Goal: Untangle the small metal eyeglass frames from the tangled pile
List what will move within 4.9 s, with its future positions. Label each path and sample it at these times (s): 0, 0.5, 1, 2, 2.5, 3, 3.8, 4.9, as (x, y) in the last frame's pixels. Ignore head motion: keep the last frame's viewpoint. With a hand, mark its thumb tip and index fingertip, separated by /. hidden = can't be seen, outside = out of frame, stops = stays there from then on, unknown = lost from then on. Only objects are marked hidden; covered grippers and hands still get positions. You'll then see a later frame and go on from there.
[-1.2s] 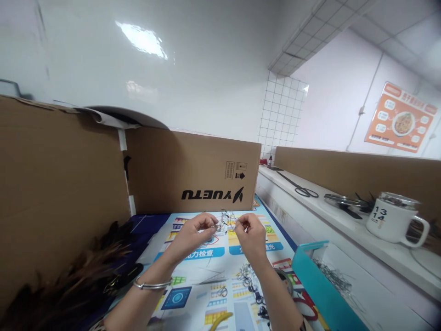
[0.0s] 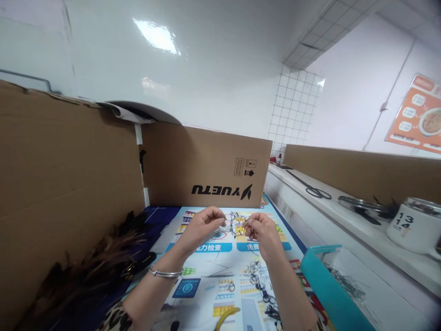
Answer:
left hand: (224, 220)/(224, 219) (227, 224)/(225, 220) (230, 226)/(225, 224) (228, 220)/(226, 226) (221, 213)/(222, 219) (219, 212)/(219, 218) (219, 211)/(219, 216) (221, 214)/(222, 215)
right hand: (250, 220)/(251, 222) (250, 218)/(252, 222) (251, 219)/(252, 221) (251, 220)/(253, 222) (248, 220)/(246, 224) (248, 225)/(242, 225) (246, 229)/(243, 228) (244, 225)/(238, 224)

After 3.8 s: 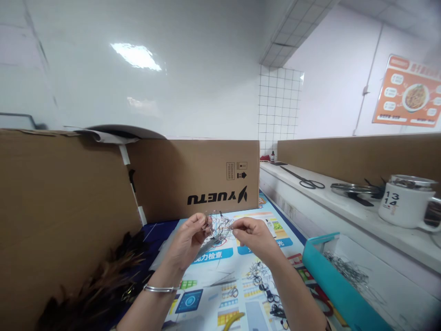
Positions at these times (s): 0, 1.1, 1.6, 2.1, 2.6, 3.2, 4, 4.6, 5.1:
left hand: (206, 217)/(208, 222) (209, 220)/(210, 222) (211, 222)/(212, 225) (212, 223)/(210, 228) (209, 225)/(208, 230) (209, 225)/(210, 229) (211, 226)/(210, 225) (209, 226)/(208, 224) (209, 232)/(211, 229)
right hand: (234, 232)/(231, 231) (233, 227)/(228, 227) (232, 227)/(231, 228) (236, 225)/(235, 223) (237, 225)/(236, 221) (236, 225)/(235, 221) (237, 226)/(234, 223) (236, 227)/(232, 224) (235, 229)/(230, 227)

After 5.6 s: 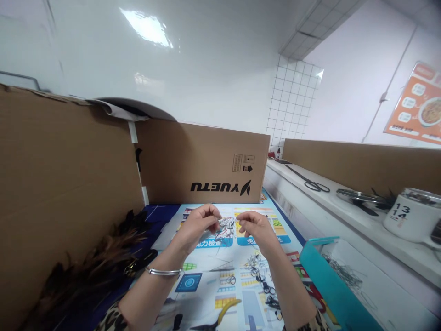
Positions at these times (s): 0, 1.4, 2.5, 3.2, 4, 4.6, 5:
tangled bunch of small metal eyeglass frames: (225, 228) (230, 223) (226, 268) stops
left hand: (219, 219)/(220, 217) (219, 226)/(220, 225) (217, 268)/(218, 269) (213, 269)/(213, 267) (209, 268)/(209, 266) (210, 265)/(209, 266) (214, 269)/(211, 269)
right hand: (242, 222)/(238, 220) (239, 228)/(241, 221) (237, 266)/(237, 267) (233, 269)/(235, 267) (240, 266)/(240, 266) (236, 276)/(236, 274) (237, 276)/(238, 270)

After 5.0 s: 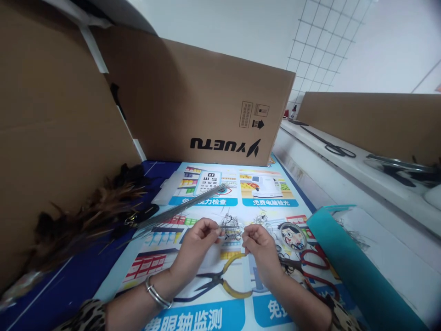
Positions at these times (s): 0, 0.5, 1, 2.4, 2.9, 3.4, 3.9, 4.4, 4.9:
left hand: (220, 230)/(218, 229) (223, 236)/(221, 236) (225, 240)/(225, 242) (222, 237)/(223, 235) (219, 230)/(221, 227) (225, 232)/(224, 238) (224, 229)/(224, 234) (222, 227)/(223, 231) (220, 226)/(219, 227)
right hand: (245, 237)/(247, 231) (245, 236)/(247, 228) (244, 233)/(245, 237) (242, 244)/(238, 248) (247, 233)/(249, 236) (253, 227)/(254, 230) (253, 225)/(254, 226) (248, 231)/(250, 229) (251, 232)/(250, 231)

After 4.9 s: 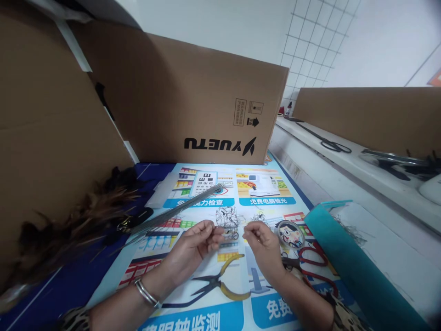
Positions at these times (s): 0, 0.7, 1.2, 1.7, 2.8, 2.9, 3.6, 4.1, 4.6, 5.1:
tangled bunch of small metal eyeglass frames: (228, 224) (229, 228) (230, 229) (230, 230) (228, 235) (228, 235) (228, 231) (228, 231) (226, 231) (226, 235)
left hand: (215, 228)/(214, 229) (218, 233)/(217, 233) (217, 229)/(217, 234) (218, 233)/(219, 239) (220, 236)/(223, 246) (220, 237)/(223, 247) (216, 230)/(217, 235) (215, 229)/(216, 235) (214, 230)/(215, 234) (216, 234)/(217, 239)
right hand: (248, 232)/(246, 232) (239, 239)/(239, 228) (246, 229)/(245, 235) (248, 229)/(244, 233) (238, 246)/(237, 234) (236, 247)/(237, 235) (239, 240)/(241, 230) (239, 242)/(235, 236) (241, 240)/(240, 232) (236, 245)/(237, 235)

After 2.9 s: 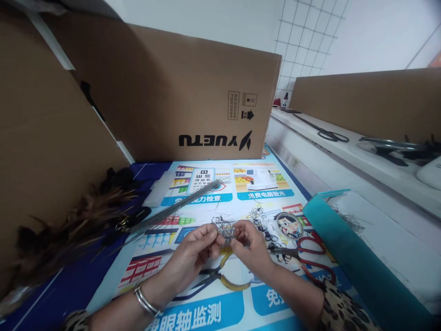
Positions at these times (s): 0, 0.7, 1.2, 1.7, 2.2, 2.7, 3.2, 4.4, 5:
left hand: (217, 231)/(220, 241) (213, 224)/(214, 229) (212, 224)/(213, 229) (210, 224)/(212, 229) (213, 229)/(214, 233) (216, 232)/(215, 236) (215, 235)/(214, 238) (214, 243)/(219, 242) (215, 249)/(219, 250)
right hand: (234, 240)/(234, 228) (237, 233)/(238, 223) (236, 235)/(232, 229) (239, 233)/(237, 226) (234, 239)/(235, 228) (233, 239)/(234, 226) (242, 234)/(233, 227) (240, 234)/(234, 229) (245, 229)/(240, 226)

